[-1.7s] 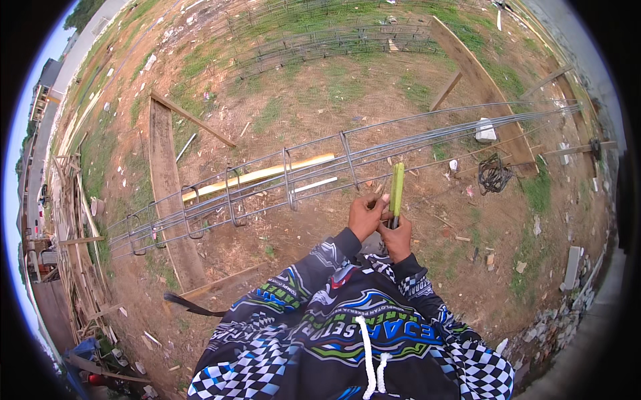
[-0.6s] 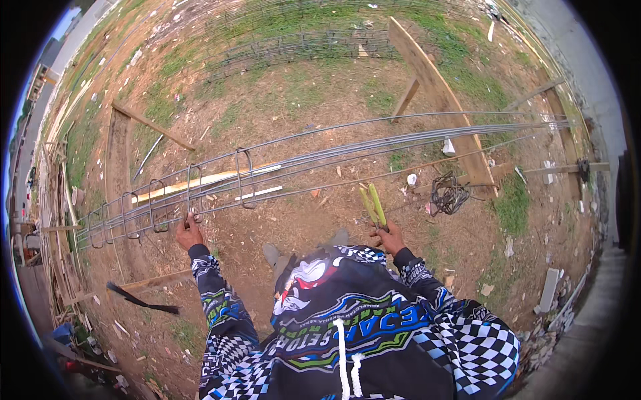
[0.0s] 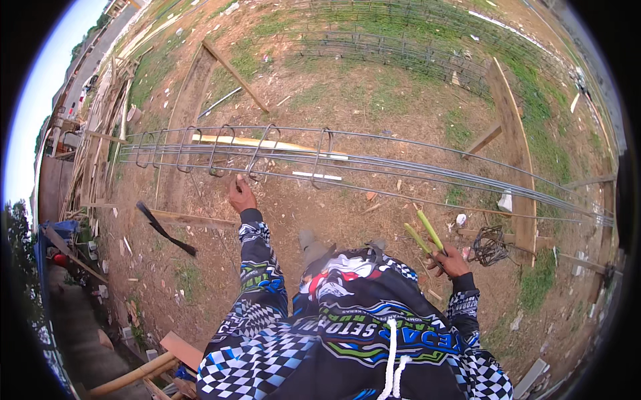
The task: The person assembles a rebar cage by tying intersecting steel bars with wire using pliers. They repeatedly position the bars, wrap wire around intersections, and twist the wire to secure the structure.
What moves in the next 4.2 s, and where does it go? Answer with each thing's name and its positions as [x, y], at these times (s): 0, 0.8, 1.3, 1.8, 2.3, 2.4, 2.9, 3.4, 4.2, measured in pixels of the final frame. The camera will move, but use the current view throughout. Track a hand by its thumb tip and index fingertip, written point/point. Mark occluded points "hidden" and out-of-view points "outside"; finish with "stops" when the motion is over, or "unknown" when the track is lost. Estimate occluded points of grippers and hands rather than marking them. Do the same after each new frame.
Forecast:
pliers with yellow-green handles: [433, 243] [345, 145] [347, 152] stops
short piece of thin tie wire: hidden [191, 265] [199, 177] [174, 153] [163, 163] [168, 168] [191, 211] [259, 187] [266, 181]
left hand: [240, 175]/[240, 178] [191, 250]/[205, 238] [173, 172]/[188, 165] [150, 165]/[156, 159] [156, 172]/[159, 165] [165, 168]/[170, 163] [182, 210]/[186, 214] [248, 165]/[251, 160] [261, 173]/[266, 168]
right hand: [434, 254]/[431, 240] [348, 157]/[356, 142] [220, 179]/[224, 184] [205, 132]/[203, 130] [164, 159]/[172, 159] [166, 170]/[171, 167] [188, 217]/[193, 225] [270, 197]/[271, 202] [266, 182]/[264, 184]

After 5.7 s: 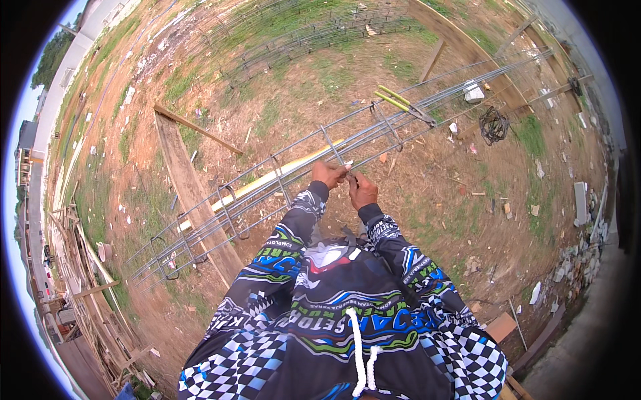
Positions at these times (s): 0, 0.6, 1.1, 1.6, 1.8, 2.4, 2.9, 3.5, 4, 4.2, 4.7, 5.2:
pliers with yellow-green handles: [406, 106] [406, 106] [406, 106] [406, 106] [406, 106] [406, 106] [406, 106] [406, 106] [418, 110] [483, 136] [433, 218] [396, 201]
short piece of thin tie wire: [349, 173] [351, 179] [350, 169] [357, 170] [361, 169] [354, 175] [355, 186] [363, 166] [355, 172] stops
left hand: [349, 166]/[343, 173] [350, 169]/[342, 177] [351, 171]/[344, 178] [357, 172]/[352, 178] [359, 173]/[355, 178] [355, 170]/[350, 180] [361, 174]/[353, 176] [356, 172]/[350, 178] [356, 172]/[349, 178] [355, 170]/[349, 176] stops
right hand: [350, 176]/[351, 174] [358, 184]/[357, 184] [356, 165]/[361, 159] [362, 167]/[369, 155] [362, 162]/[368, 154] [357, 185]/[356, 177] [351, 207]/[353, 201] [387, 147]/[394, 145] [439, 127]/[441, 113] [501, 126]/[513, 106] [432, 196]/[431, 188] [396, 210]/[391, 194]

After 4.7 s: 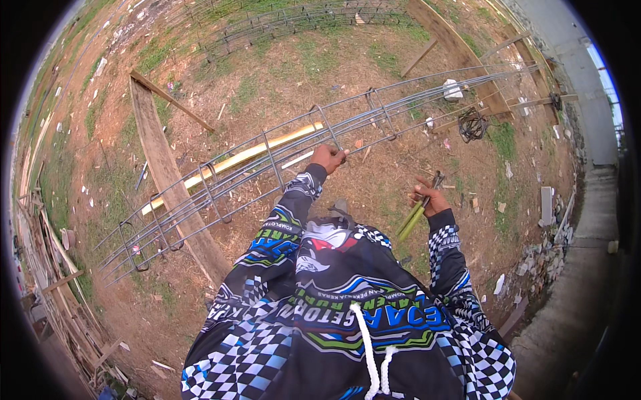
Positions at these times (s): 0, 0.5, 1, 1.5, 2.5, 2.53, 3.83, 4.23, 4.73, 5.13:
pliers with yellow-green handles: [422, 205] [384, 187] [376, 164] [372, 170] [373, 176] [374, 174] [374, 162] [374, 166] [373, 160] [373, 173]
right hand: [419, 184]/[416, 177] [382, 195]/[376, 179] [377, 166]/[375, 150] [378, 170]/[380, 164] [384, 193]/[385, 175] [386, 189]/[387, 172] [389, 181]/[390, 158] [385, 185]/[392, 167] [386, 177]/[391, 160] [378, 186]/[384, 197]

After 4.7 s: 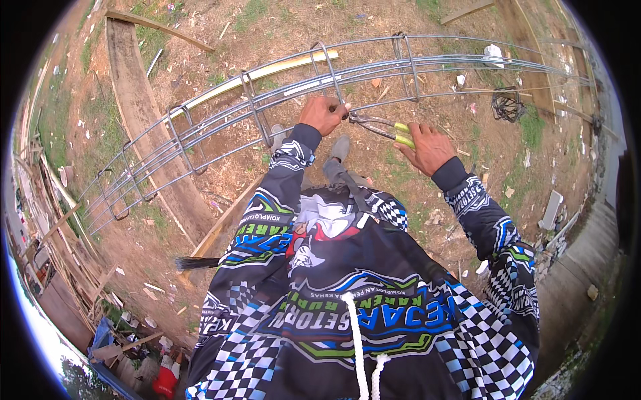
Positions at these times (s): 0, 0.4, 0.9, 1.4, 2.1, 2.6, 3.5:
pliers with yellow-green handles: [386, 129] [377, 145] [382, 148] [380, 142] [386, 140] [385, 137] [379, 144]
left hand: [349, 107]/[340, 112] [346, 106]/[334, 106] [370, 117]/[386, 126] [375, 114]/[383, 113] [366, 110]/[386, 114] [374, 102]/[377, 117] [371, 110]/[380, 118]
right hand: [399, 144]/[410, 125] [385, 154]/[389, 166] [381, 179]/[384, 177] [387, 170]/[393, 163] [395, 170]/[399, 164] [392, 159]/[405, 144] [386, 171]/[387, 163]

